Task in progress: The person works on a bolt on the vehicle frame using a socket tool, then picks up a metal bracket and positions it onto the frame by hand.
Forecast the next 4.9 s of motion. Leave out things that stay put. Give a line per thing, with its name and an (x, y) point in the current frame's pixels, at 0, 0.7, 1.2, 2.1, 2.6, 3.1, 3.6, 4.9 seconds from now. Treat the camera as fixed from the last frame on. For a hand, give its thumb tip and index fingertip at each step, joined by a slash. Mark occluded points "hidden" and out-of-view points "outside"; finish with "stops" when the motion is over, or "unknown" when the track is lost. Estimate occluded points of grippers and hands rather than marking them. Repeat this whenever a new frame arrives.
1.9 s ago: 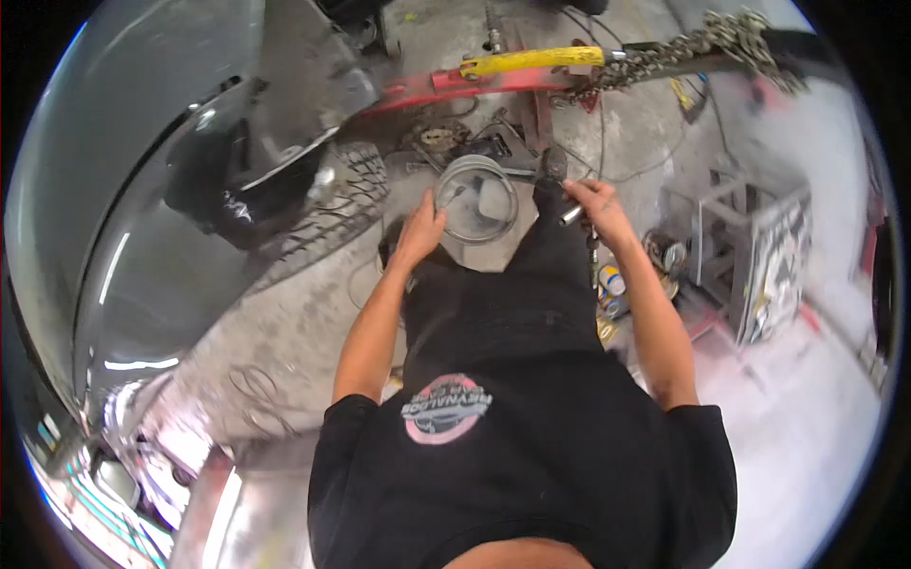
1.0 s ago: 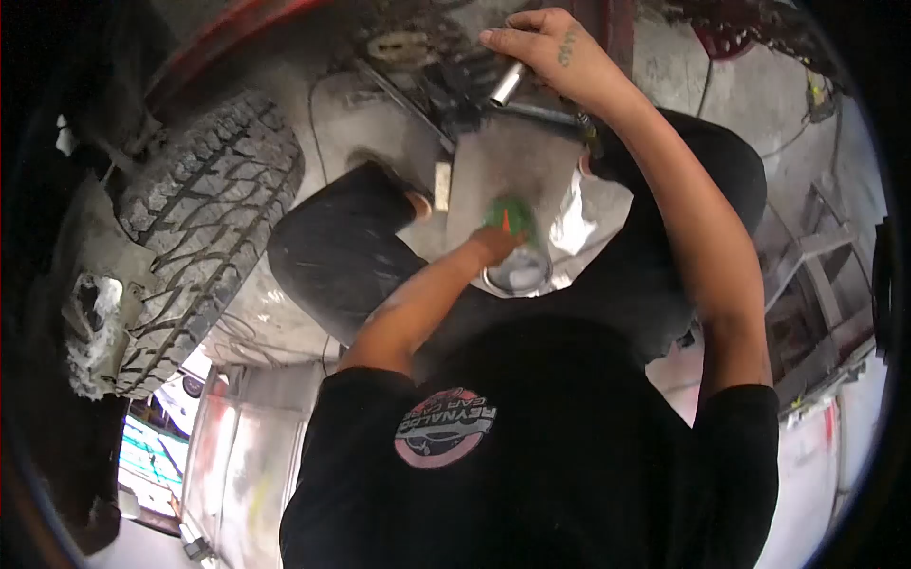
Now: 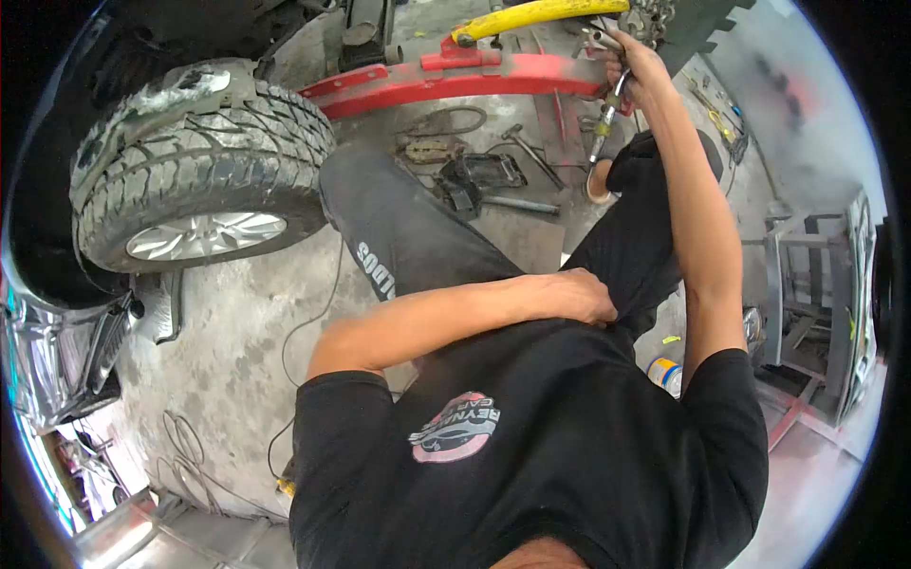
ratchet wrench with deep socket: (612, 100) (521, 92) (472, 71) outside outside outside outside outside
left hand: (601, 318)/(599, 307) (441, 308)/(445, 298) (472, 110)/(462, 94) outside outside outside outside outside
right hand: (609, 25)/(606, 37) (496, 28)/(488, 37) (450, 8)/(448, 23) outside outside outside outside outside

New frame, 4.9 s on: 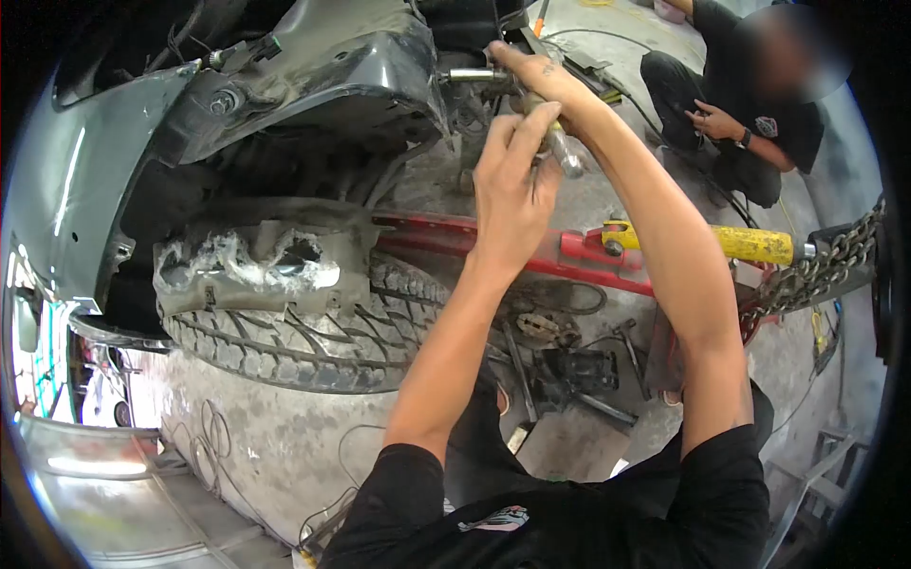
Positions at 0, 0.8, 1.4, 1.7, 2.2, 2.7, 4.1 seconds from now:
ratchet wrench with deep socket: (535, 108) (526, 38) (533, 137) (525, 143) (509, 130) (547, 49) (546, 95)
left hand: (567, 143)/(551, 105) (425, 126)/(420, 115) (423, 112)/(440, 96) (431, 115)/(444, 98) (432, 111)/(446, 96) (427, 109)/(442, 96) (434, 109)/(445, 97)
right hand: (498, 62)/(497, 80) (508, 60)/(515, 81) (503, 90)/(509, 66) (504, 94)/(504, 69) (501, 85)/(492, 58) (502, 71)/(510, 84) (486, 82)/(500, 76)

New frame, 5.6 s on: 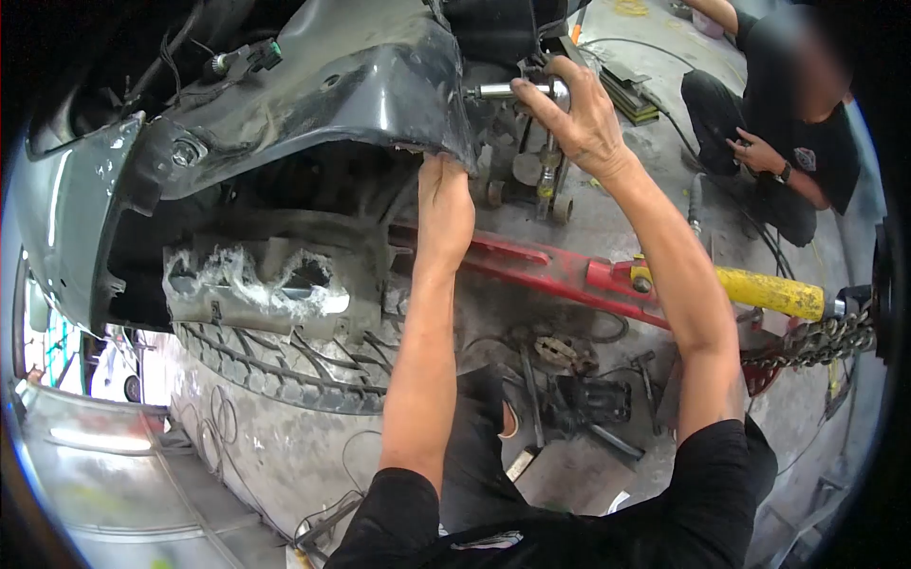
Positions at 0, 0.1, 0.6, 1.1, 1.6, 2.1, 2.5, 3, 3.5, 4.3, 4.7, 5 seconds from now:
ratchet wrench with deep socket: (551, 142) (547, 143) (561, 163) (591, 75) (594, 161) (546, 152) (571, 73) (561, 166) (550, 163) (568, 53) (619, 129) (560, 169)
right hand: (543, 104)/(510, 80) (543, 107)/(508, 82) (524, 102)/(512, 72) (525, 99)/(534, 109) (540, 107)/(548, 87) (522, 100)/(525, 76) (537, 83)/(550, 109) (523, 107)/(532, 80) (520, 103)/(535, 77) (512, 83)/(526, 77) (536, 99)/(550, 104) (522, 106)/(533, 81)

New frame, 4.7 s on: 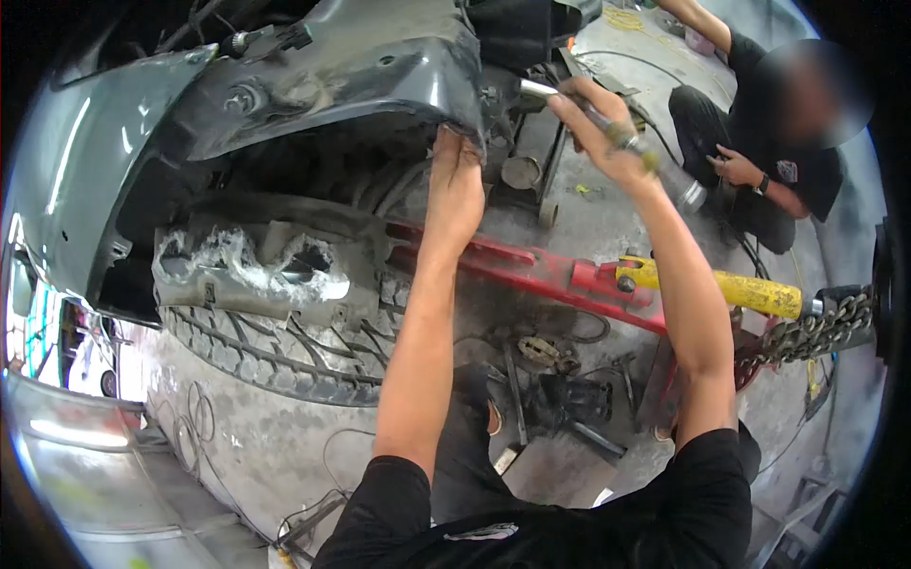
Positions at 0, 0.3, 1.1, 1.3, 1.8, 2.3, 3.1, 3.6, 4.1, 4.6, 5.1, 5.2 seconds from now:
ratchet wrench with deep socket: (618, 135) (563, 168) (551, 146) (551, 151) (571, 52) (559, 164) (565, 158) (576, 54) (567, 161) (551, 164) (584, 67) (598, 86)
left hand: (469, 134)/(467, 119) (474, 127)/(483, 116) (473, 128)/(481, 120) (470, 124)/(483, 116) (470, 131)/(478, 123) (470, 134)/(474, 118) (468, 130)/(481, 127) (471, 132)/(476, 116) (468, 134)/(474, 115) (467, 129)/(462, 111) (457, 126)/(443, 100) (461, 129)/(444, 97)
right hand: (546, 103)/(556, 109) (532, 109)/(545, 87) (536, 118)/(520, 87) (531, 111)/(522, 74) (535, 91)/(534, 110) (528, 114)/(534, 92) (530, 109)/(522, 78) (532, 93)/(528, 98) (530, 111)/(530, 91) (519, 111)/(516, 80) (520, 86)/(527, 104) (525, 91)/(527, 106)

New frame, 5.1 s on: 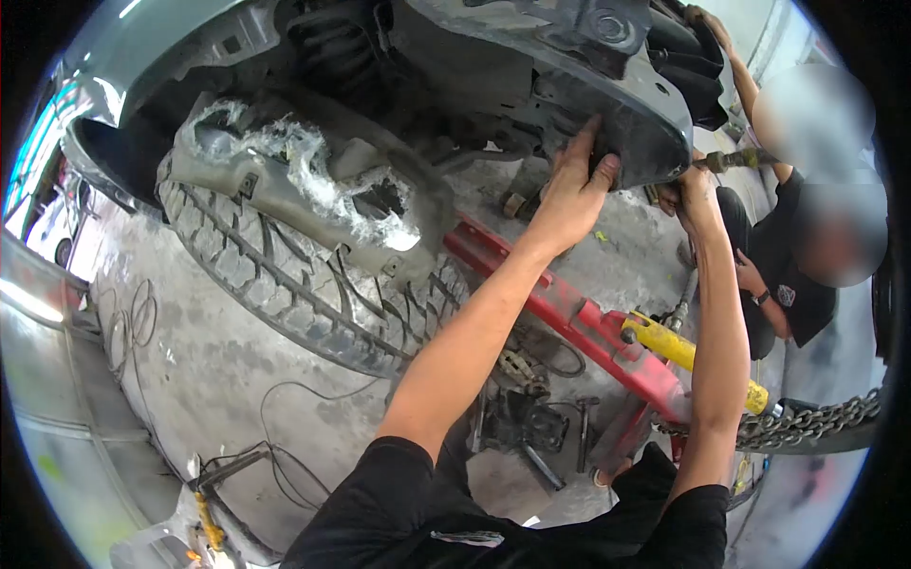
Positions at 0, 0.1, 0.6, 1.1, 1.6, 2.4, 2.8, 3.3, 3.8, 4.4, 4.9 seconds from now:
ratchet wrench with deep socket: (716, 162) (719, 182) (676, 222) (652, 222) (641, 205) (718, 142) (699, 226) (644, 215) (706, 142) (655, 225) (709, 162)
left hand: (611, 151)/(595, 119) (613, 156)/(599, 118) (612, 161)/(605, 131) (610, 159)/(604, 140) (608, 158)/(605, 146) (605, 153)/(600, 130) (609, 161)/(611, 130) (610, 159)/(608, 155) (612, 158)/(602, 148) (608, 159)/(610, 157) (609, 158)/(606, 149)
right hand: (663, 147)/(657, 162) (665, 152)/(655, 163) (660, 159)/(670, 147) (651, 160)/(667, 145) (641, 160)/(655, 138) (664, 141)/(659, 153) (666, 169)/(665, 162) (644, 161)/(665, 145) (661, 149)/(655, 154) (650, 164)/(664, 151) (656, 149)/(666, 149)

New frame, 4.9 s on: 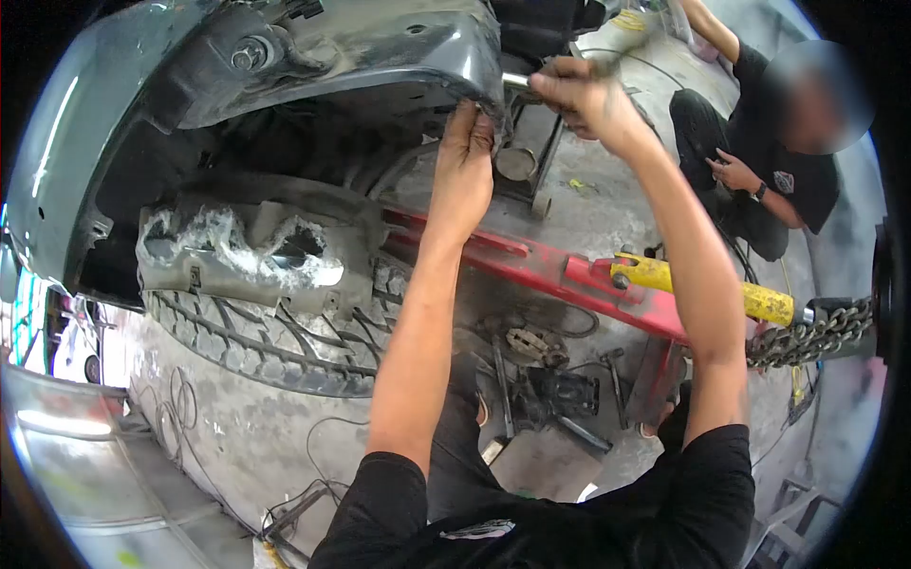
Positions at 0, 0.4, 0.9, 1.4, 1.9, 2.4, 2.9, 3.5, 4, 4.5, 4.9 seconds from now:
ratchet wrench with deep socket: (604, 65) (603, 143) (556, 151) (603, 60) (591, 148) (576, 153) (633, 119) (594, 136) (567, 155) (562, 157) (557, 166)
left hand: (484, 115)/(488, 105) (482, 113)/(479, 98) (483, 113)/(489, 107) (484, 112)/(476, 88) (485, 115)/(489, 105) (480, 119)/(488, 112) (481, 117)/(488, 114) (483, 115)/(491, 115) (484, 114)/(489, 103) (483, 118)/(479, 100) (530, 186)/(545, 198)
right hand: (534, 80)/(546, 75) (549, 91)/(552, 79) (532, 98)/(534, 67) (537, 74)/(547, 96) (539, 95)/(539, 75) (533, 94)/(534, 71) (557, 88)/(553, 78) (533, 91)/(535, 68) (538, 102)/(541, 75) (572, 124)/(546, 65) (577, 93)/(559, 85)

